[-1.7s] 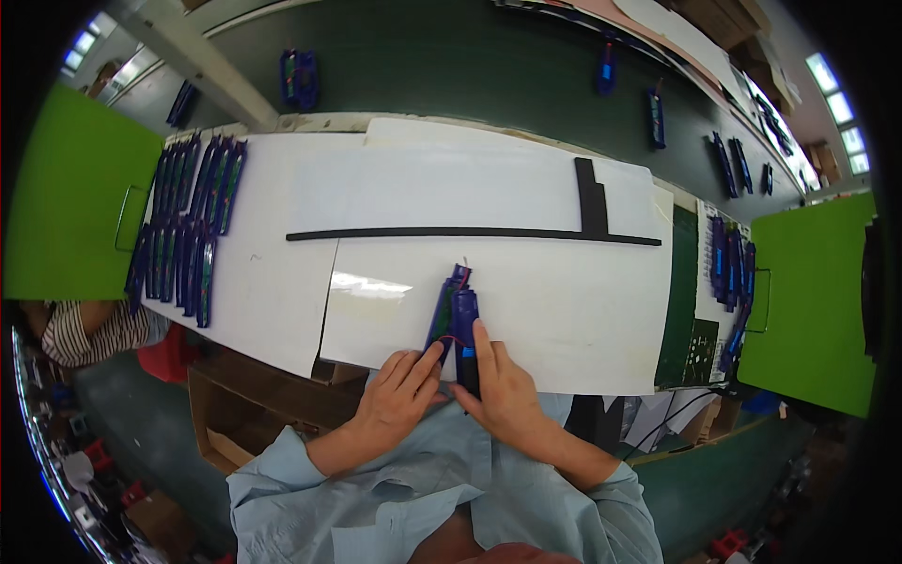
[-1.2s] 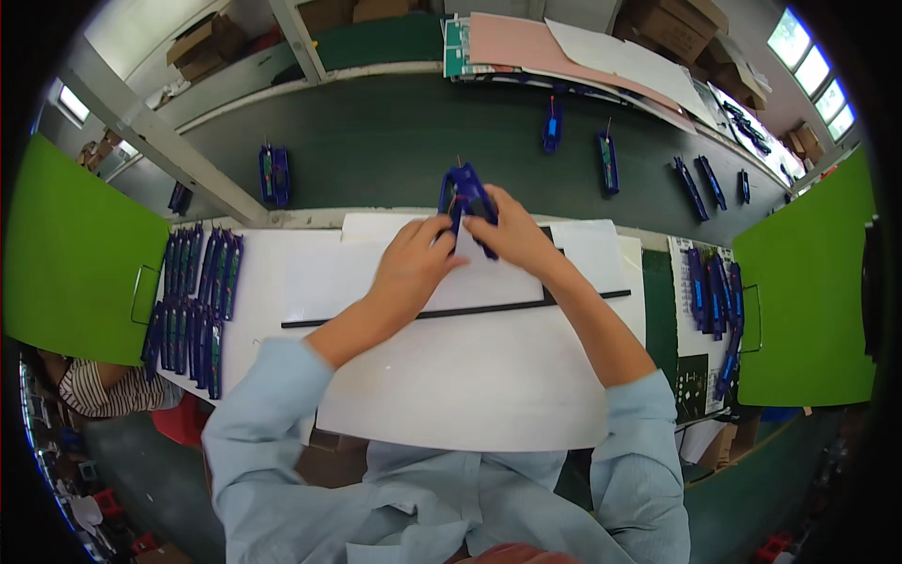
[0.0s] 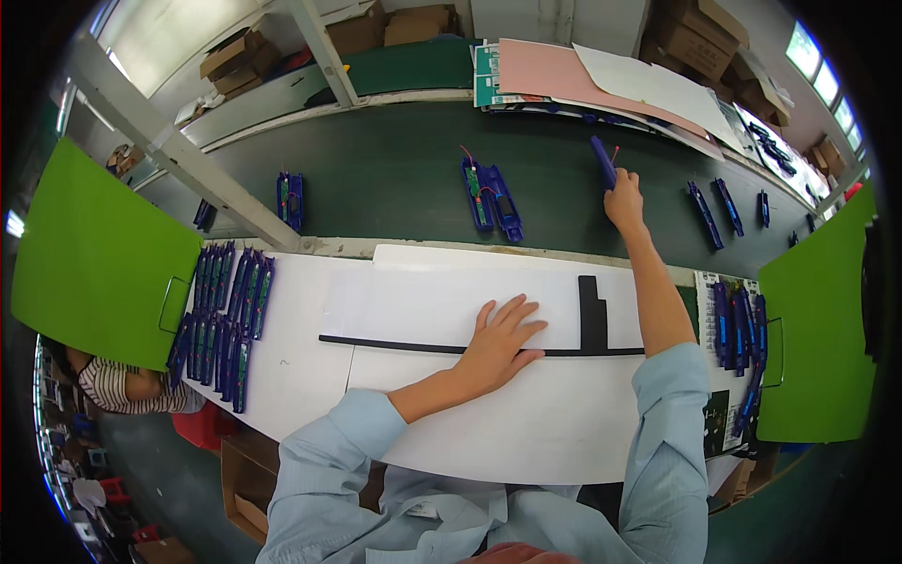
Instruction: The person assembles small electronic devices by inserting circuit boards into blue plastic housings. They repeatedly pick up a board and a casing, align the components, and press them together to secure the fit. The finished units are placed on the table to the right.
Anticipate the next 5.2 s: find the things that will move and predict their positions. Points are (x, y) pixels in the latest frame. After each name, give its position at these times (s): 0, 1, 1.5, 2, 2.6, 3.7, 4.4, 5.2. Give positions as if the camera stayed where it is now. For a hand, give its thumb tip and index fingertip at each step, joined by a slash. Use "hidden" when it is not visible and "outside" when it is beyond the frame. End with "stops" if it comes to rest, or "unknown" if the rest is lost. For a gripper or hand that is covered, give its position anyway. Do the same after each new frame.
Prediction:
blue housing with battery: (603, 164) (498, 416) (498, 416) (500, 420) (507, 409) (500, 421) (488, 427) (481, 433)
small black foam pad: (602, 312) (602, 312) (594, 311) (550, 405) (499, 434) hidden hidden hidden
left hand: (536, 355)/(541, 320) (486, 407)/(488, 366) (578, 356)/(583, 296) (513, 412)/(521, 383) (488, 477)/(502, 462) (485, 424)/(481, 414) (468, 441)/(468, 433) (479, 481)/(477, 454)
right hand: (604, 189)/(611, 168) (544, 413)/(548, 388) (592, 311)/(596, 299) (559, 397)/(561, 391) (502, 426)/(508, 419) (493, 416)/(495, 408) (487, 431)/(481, 421) (481, 431)/(484, 426)

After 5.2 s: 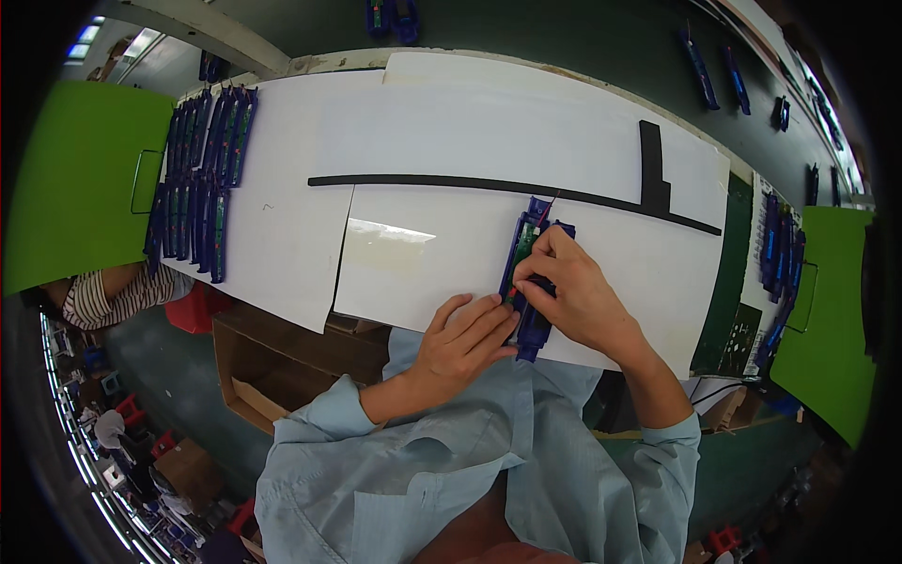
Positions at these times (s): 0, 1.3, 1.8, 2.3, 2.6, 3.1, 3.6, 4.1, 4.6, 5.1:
blue housing with green circuit board: (521, 268) (528, 262) outside outside stops
blue housing with battery: (544, 292) (574, 285) outside stops
blue housing with green circuit board: (700, 72) (700, 72) (700, 72) (656, 30) (632, 174) (536, 264) stops
blue housing with battery: (737, 80) (737, 80) (737, 80) (713, 69) (656, 212) (562, 289) stops
small black foam pad: hidden (577, 309) (610, 8) (610, 8) (610, 8) (610, 8) (610, 8) (610, 8) hidden hidden
small black foam pad: (665, 197) (665, 197) (665, 197) (665, 197) (665, 197) (665, 197) (653, 209) (652, 269) (569, 320) (566, 315)
left hand: (509, 352)/(513, 317) (504, 357)/(510, 333) (570, 66)/(579, 45) (664, 94)/(667, 86) (574, 272)/(598, 258) (444, 196)/(458, 162) (627, 231)/(647, 170) (617, 222)/(633, 177) (528, 356)/(552, 342) (528, 355)/(552, 344)
right hand: (524, 287)/(527, 281) (539, 340)/(557, 275) (613, 58)/(621, 31) (699, 102)/(706, 89) (624, 286)/(642, 261) (655, 219)/(669, 190) (642, 217)/(655, 181) (650, 260)/(665, 233) (571, 300)/(581, 268) (562, 299)/(577, 267)

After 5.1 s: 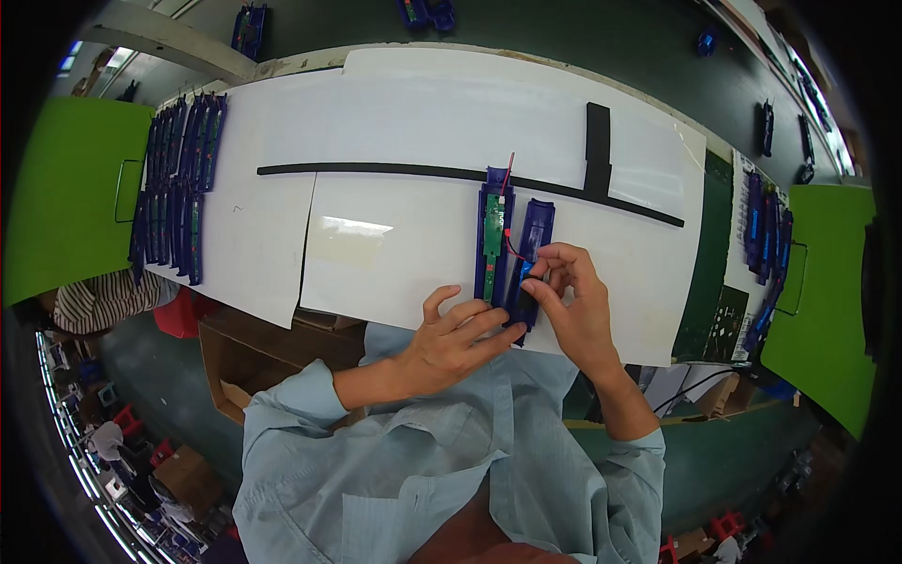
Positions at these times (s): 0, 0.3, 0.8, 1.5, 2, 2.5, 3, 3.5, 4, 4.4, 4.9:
blue housing with battery: (530, 271) (532, 271) (526, 273) (523, 270) (518, 274) (519, 278) (516, 276) (511, 270) stops
left hand: (497, 345)/(519, 333) (496, 344)/(519, 333) (488, 262)/(505, 244) (478, 288)/(480, 272) (483, 287)/(483, 274) (487, 338)/(491, 306) (486, 338)/(492, 307) (485, 340)/(493, 307) (493, 339)/(490, 305) (494, 342)/(490, 305) (483, 293)/(485, 276)
right hand: (526, 286)/(540, 252) (524, 288)/(539, 247) (510, 257)/(516, 245) (503, 272)/(502, 261) (498, 276)/(496, 265) (498, 272)/(502, 266) (500, 271)/(503, 266) (501, 279)/(496, 272) (500, 276)/(497, 266) (499, 274)/(498, 267) (494, 265)/(494, 256)

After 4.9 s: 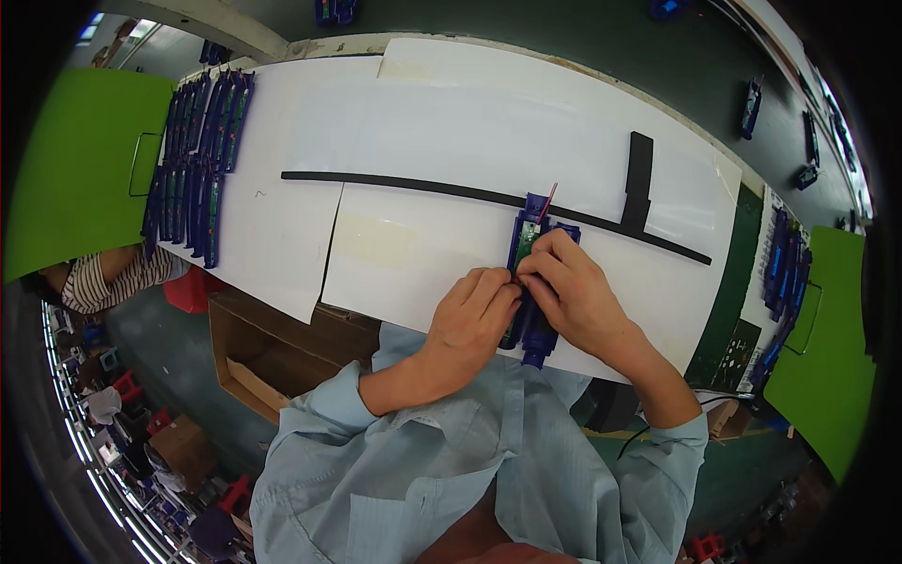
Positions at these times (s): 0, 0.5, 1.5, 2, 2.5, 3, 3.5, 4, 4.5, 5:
blue housing with green circuit board: (523, 269) (520, 272) (518, 271) (518, 271) (553, 75) outside stops
blue housing with battery: (550, 296) (551, 298) (539, 291) (542, 299) (597, 113) outside stops
blue housing with green circuit board: (750, 110) (750, 110) (750, 110) (750, 110) (750, 110) (750, 110) (713, 51) (557, 201) (488, 260) (488, 260)
blue housing with battery: (665, 7) (665, 7) (665, 7) (665, 7) (665, 7) outside (698, 201) (575, 286) stops
small black foam pad: hidden hidden hidden (541, 321) (596, 121) (551, 7) stops
small black foam pad: hidden hidden hidden hidden hidden (663, 202) (663, 202) (663, 202) (638, 188) (652, 196)
left hand: (511, 306)/(516, 290) (500, 353)/(508, 322) (498, 352)/(509, 324) (497, 349)/(503, 328) (524, 151)/(536, 131) (543, 245)/(581, 203) (669, 93)/(681, 83) (513, 297)/(537, 284) (616, 209)/(638, 166) (619, 196)/(638, 151)
right hand: (526, 280)/(527, 271) (525, 289)/(527, 284) (529, 299)/(524, 292) (551, 309)/(563, 257) (583, 145)/(577, 98) outside (644, 293)/(666, 264) (622, 286)/(632, 259) (631, 201)/(641, 175) (650, 192)/(660, 181)

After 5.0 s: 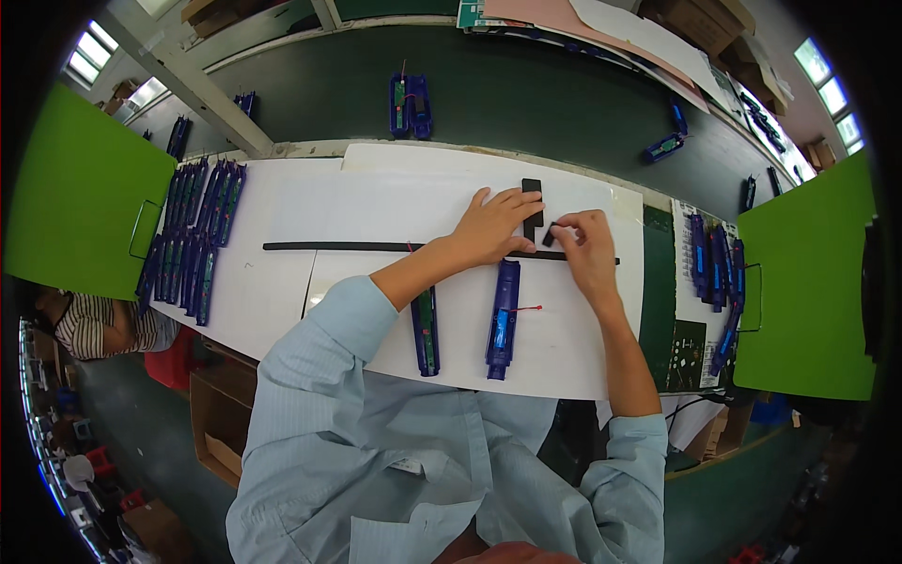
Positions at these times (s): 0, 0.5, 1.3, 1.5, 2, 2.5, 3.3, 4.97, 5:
blue housing with green circuit board: (424, 319) (424, 319) (424, 319) (424, 319) (424, 319) (424, 319) (428, 317) (448, 316) (448, 316)
blue housing with battery: (502, 320) (501, 317) (503, 318) (502, 318) (496, 327) (485, 328) (478, 340) (457, 335) (456, 334)
small black foam pad: (550, 235) (509, 339) (501, 340) (500, 342) (491, 343) (451, 98) stops
left hand: (529, 246)/(539, 206) (476, 388)/(495, 368) (478, 386)/(497, 368) (479, 385)/(496, 369) (464, 395)/(485, 378) (477, 329)/(493, 309) (441, 356)/(438, 330) (444, 391)/(451, 371) (444, 391)/(451, 371)
right hand: (554, 235)/(560, 224) (519, 335)/(520, 330) (507, 327)/(510, 322) (503, 330)/(510, 320) (524, 327)/(520, 308) (500, 320)/(500, 315) (476, 343)/(475, 336) (457, 332)/(460, 331) (457, 332)/(460, 332)

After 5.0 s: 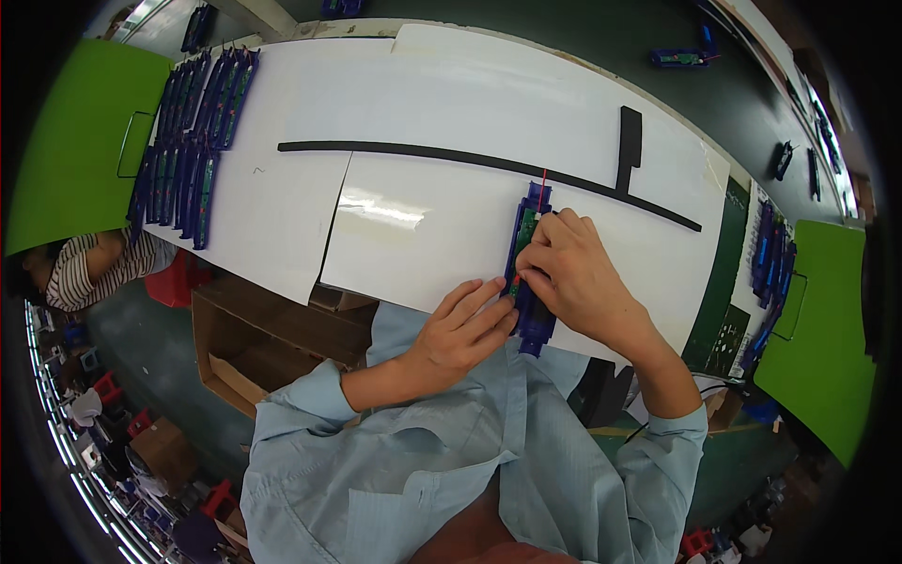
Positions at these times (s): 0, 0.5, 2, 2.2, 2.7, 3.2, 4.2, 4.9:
blue housing with green circuit board: (524, 254) (523, 251) outside stops
blue housing with battery: (543, 286) (544, 282) outside stops
blue housing with green circuit board: (679, 58) (679, 58) (659, 25) (656, 23) (533, 203) (519, 227) stops
blue housing with battery: (706, 35) (706, 35) (706, 35) (688, 4) (577, 217) (551, 245) (551, 245) (552, 235)
small black foam pad: hidden hidden (626, 138) (626, 138) (626, 138) (626, 138) (637, 148) (545, 265)
left hand: (498, 337)/(512, 316) (497, 334)/(509, 316) (616, 56)/(628, 41) (619, 60)/(625, 47) (508, 299)/(506, 283) (444, 169)/(469, 136) (624, 196)/(642, 171) (514, 316)/(538, 300)
right hand: (530, 274)/(534, 274) (530, 290)/(529, 283) (682, 43)/(687, 26) (669, 38)/(673, 25) (556, 305)/(562, 271) (643, 151)/(650, 132) (648, 146)/(654, 141) (553, 251)/(555, 247)

